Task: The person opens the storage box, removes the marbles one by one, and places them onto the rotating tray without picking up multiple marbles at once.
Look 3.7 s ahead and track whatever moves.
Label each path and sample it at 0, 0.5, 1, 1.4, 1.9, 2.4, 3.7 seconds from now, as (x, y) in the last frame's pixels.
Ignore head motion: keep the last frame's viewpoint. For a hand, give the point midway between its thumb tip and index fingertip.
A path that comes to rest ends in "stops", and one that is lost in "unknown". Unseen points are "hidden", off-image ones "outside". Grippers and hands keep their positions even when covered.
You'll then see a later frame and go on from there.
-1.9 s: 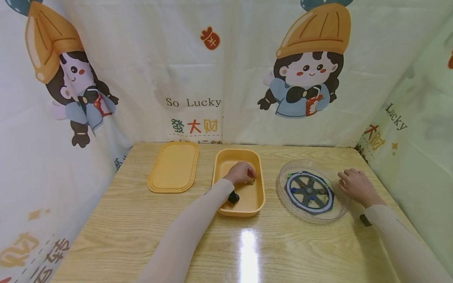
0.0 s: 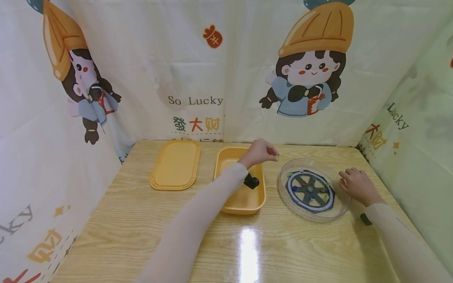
small yellow-green glass marble: (277, 158) (301, 168) (307, 181) hidden hidden hidden (305, 196)
left hand: (280, 159) (304, 169) (310, 182) (311, 190) (311, 195) (310, 198) (305, 186)

